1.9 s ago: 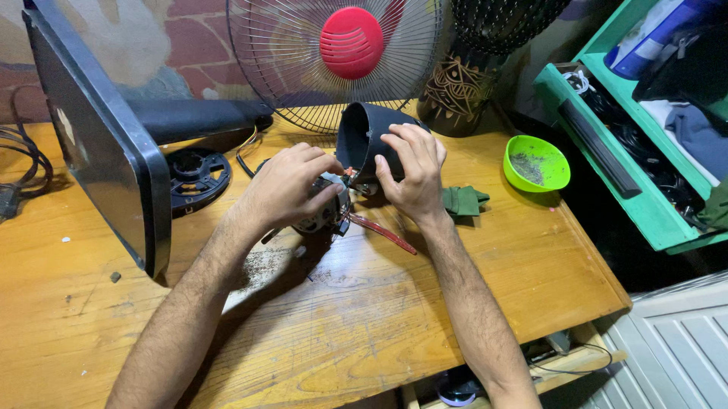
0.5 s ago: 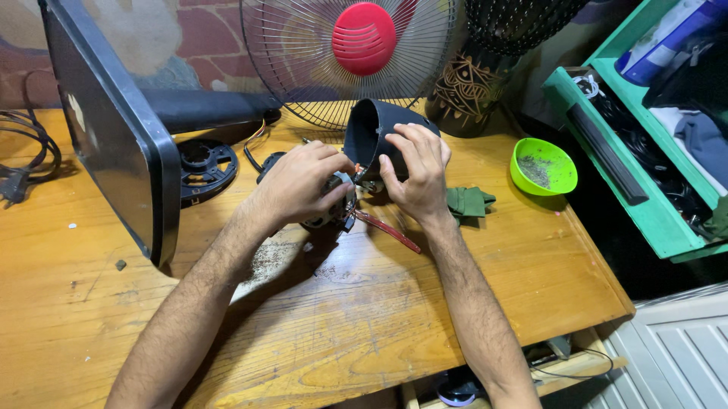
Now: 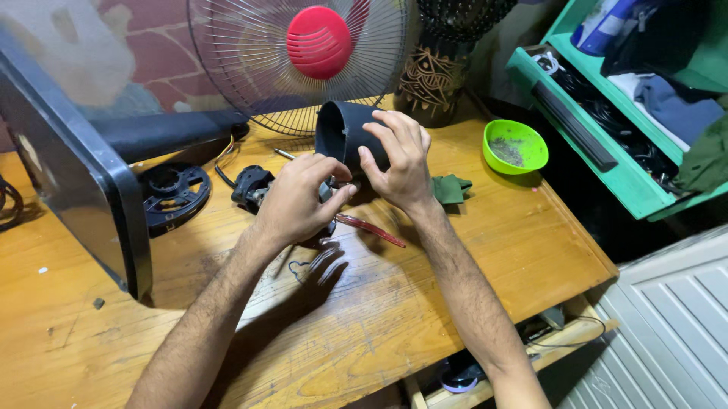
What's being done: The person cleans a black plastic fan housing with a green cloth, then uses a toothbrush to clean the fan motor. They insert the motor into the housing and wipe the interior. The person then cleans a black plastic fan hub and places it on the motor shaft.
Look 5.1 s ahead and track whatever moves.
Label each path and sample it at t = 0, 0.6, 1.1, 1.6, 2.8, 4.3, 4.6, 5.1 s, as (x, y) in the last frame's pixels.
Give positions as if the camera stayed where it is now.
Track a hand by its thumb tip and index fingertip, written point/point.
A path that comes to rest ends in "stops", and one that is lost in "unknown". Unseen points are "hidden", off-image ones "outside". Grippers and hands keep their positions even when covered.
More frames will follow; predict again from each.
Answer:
black plastic motor housing: (350, 133) (373, 131) (373, 131) (373, 131) (359, 147) (396, 150) (374, 128) (361, 112)
green cloth: (450, 190) (450, 190) (450, 190) (437, 191) (372, 115) (402, 89) (397, 87) (433, 79)
left hand: (351, 192)/(342, 182) (393, 185)/(384, 175) (410, 174)/(402, 161) (418, 183)/(413, 170) (343, 120)/(359, 135) (393, 128)/(376, 144) (345, 86)/(351, 112) (285, 80)/(318, 83)
right hand: (363, 151)/(368, 127) (398, 165)/(403, 139) (418, 181)/(422, 154) (422, 209)/(425, 178) (363, 128)/(362, 112) (410, 98)/(394, 87) (389, 112)/(389, 80) (444, 83)/(414, 73)

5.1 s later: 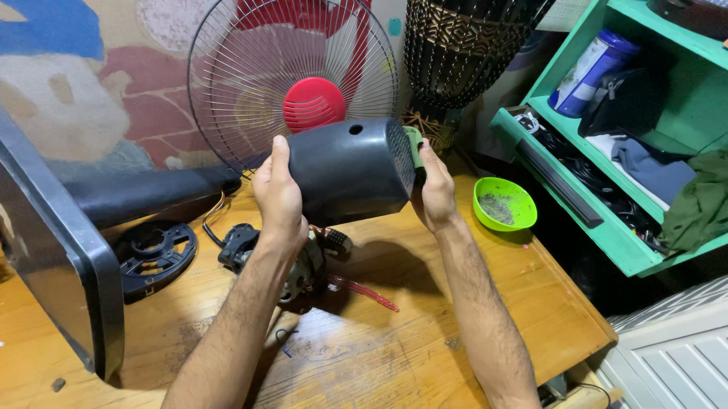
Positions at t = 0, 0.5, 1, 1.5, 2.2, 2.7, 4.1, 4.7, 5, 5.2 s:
black plastic motor housing: (347, 170) (326, 142) (335, 130) (337, 146) (351, 173) (351, 182) (392, 172) (411, 149) (421, 134) (412, 144)
green cloth: (414, 145) (382, 158) (372, 164) (333, 179) (396, 138) (357, 158) (423, 140) (449, 131) (473, 124) (463, 129)
left hand: (274, 141)/(307, 142) (249, 158)/(284, 139) (272, 163)/(304, 139) (276, 169)/(298, 153) (309, 155)/(333, 156) (342, 160)/(342, 177) (421, 220)/(390, 218) (437, 191)/(414, 170) (428, 198)/(361, 116) (420, 188)/(355, 120)
right hand: (426, 144)/(398, 134) (368, 179)/(369, 149) (364, 179)/(398, 138) (334, 197)/(327, 159) (395, 152)/(403, 122) (354, 173)/(358, 141) (447, 162)/(405, 146) (445, 140)/(448, 140) (464, 136)/(463, 137) (450, 139)/(453, 142)

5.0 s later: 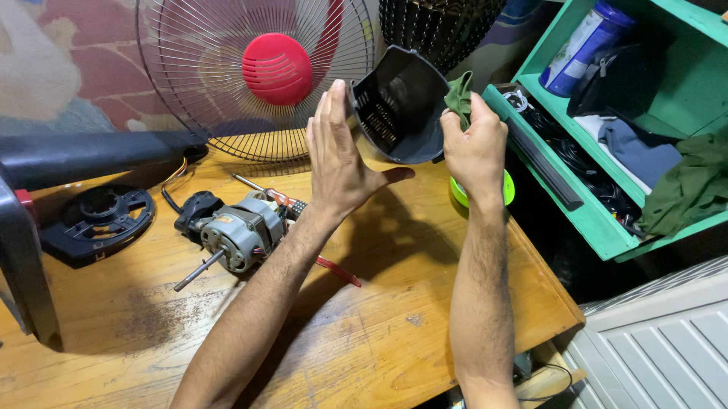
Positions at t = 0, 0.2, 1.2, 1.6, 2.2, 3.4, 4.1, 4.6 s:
black plastic motor housing: (400, 106) (390, 116) (381, 124) (374, 134) (399, 141) (370, 122) (334, 98) (330, 116)
green cloth: (458, 98) (448, 103) (389, 150) (398, 132) hidden (395, 215) stops
left hand: (412, 175)/(338, 87) (403, 166)/(332, 91) (381, 172)/(357, 105) (372, 177)/(350, 106) (370, 166)/(377, 114) (386, 173)/(312, 96) (367, 160)/(263, 86) (281, 263)/(257, 166)
right hand: (449, 110)/(448, 112) (435, 114)/(438, 117) (375, 165)/(360, 145) (416, 138)/(391, 114) (375, 155)/(371, 153) (393, 195)/(398, 142) (349, 159)/(367, 90) (357, 169)/(374, 84)

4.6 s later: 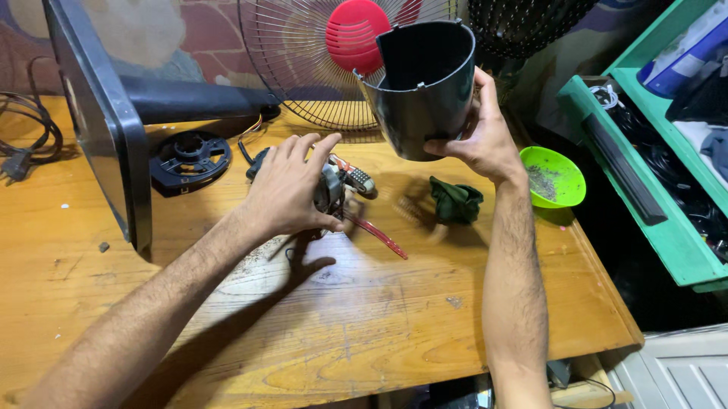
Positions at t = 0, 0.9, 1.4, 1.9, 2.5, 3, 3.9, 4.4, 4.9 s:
black plastic motor housing: (421, 91) (409, 119) (410, 133) (404, 138) (403, 130) stops
grey metal fan motor: (323, 189) (314, 193) (312, 201) (299, 201) (286, 194) (287, 194) (278, 199) stops
red translucent toothbrush: (377, 234) (377, 234) (377, 234) (377, 234) (377, 234) (350, 214) (357, 187) (357, 181) (369, 183)
left hand: (340, 231)/(334, 133) (301, 229)/(313, 161) (300, 236)/(309, 172) (297, 230)/(287, 171) (294, 223)/(272, 168) (298, 224)/(276, 177) (286, 219)/(290, 198) stops
right hand: (428, 151)/(463, 66) (428, 171)/(434, 94) (420, 183)/(436, 111) (412, 188)/(423, 125) (488, 155)/(491, 134) (359, 223)/(369, 208) (340, 191)/(339, 182) (346, 192)/(342, 182) (353, 196)/(351, 187)

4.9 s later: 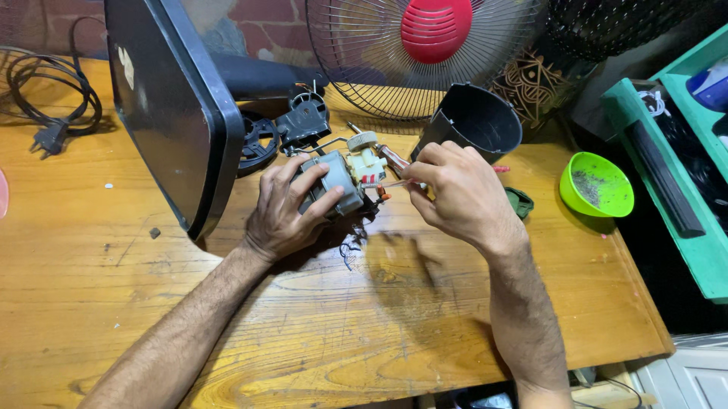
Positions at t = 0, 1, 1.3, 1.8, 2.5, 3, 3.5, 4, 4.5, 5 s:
grey metal fan motor: (334, 184) (325, 178) (323, 181) (319, 177) (317, 178) (316, 180) (318, 182) (326, 186) stops
red translucent toothbrush: (430, 180) (421, 184) (425, 168) (416, 163) (401, 172) (401, 177) (415, 168) (404, 166) (418, 174) (417, 175)
left hand: (334, 206)/(340, 188) (345, 213)/(319, 169) (344, 212)/(315, 165) (336, 212)/(307, 162) (336, 211)/(308, 164) (338, 214)/(307, 166) (335, 216)/(313, 170) (322, 214)/(329, 187) stops
right hand: (410, 190)/(409, 181) (412, 192)/(411, 179) (408, 172)/(407, 164) (405, 168)/(403, 159) (389, 175)/(390, 164) (388, 172)/(391, 167) (404, 166)/(404, 160) (388, 167)/(390, 160) (401, 175)/(401, 166) (406, 184)/(401, 173)

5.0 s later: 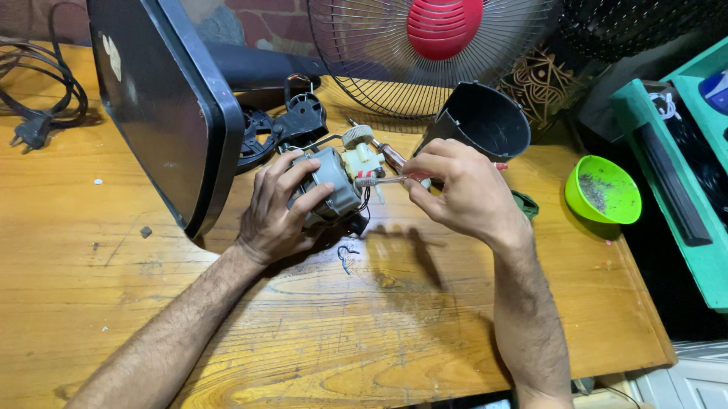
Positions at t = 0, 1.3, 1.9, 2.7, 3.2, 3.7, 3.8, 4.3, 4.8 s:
grey metal fan motor: (330, 184) (305, 170) (299, 170) (299, 167) (302, 169) (300, 170) (300, 169) (305, 170) (317, 176)
red translucent toothbrush: (423, 176) (399, 173) (395, 183) (393, 175) (408, 158) (418, 163) (417, 153) (408, 149) (385, 167)
left hand: (332, 217)/(329, 185) (329, 201)/(283, 143) (327, 197)/(278, 141) (326, 196)/(276, 139) (324, 199)/(279, 141) (324, 199)/(278, 142) (324, 198)/(278, 141) (323, 199)/(283, 141) (333, 206)/(301, 147)
right hand: (410, 184)/(406, 173) (380, 177)/(382, 165) (380, 182)/(379, 172) (375, 178)/(374, 166) (393, 159)/(391, 147) (404, 164)/(399, 153) (406, 157)/(402, 145) (399, 151)/(394, 139) (382, 173)/(369, 160)

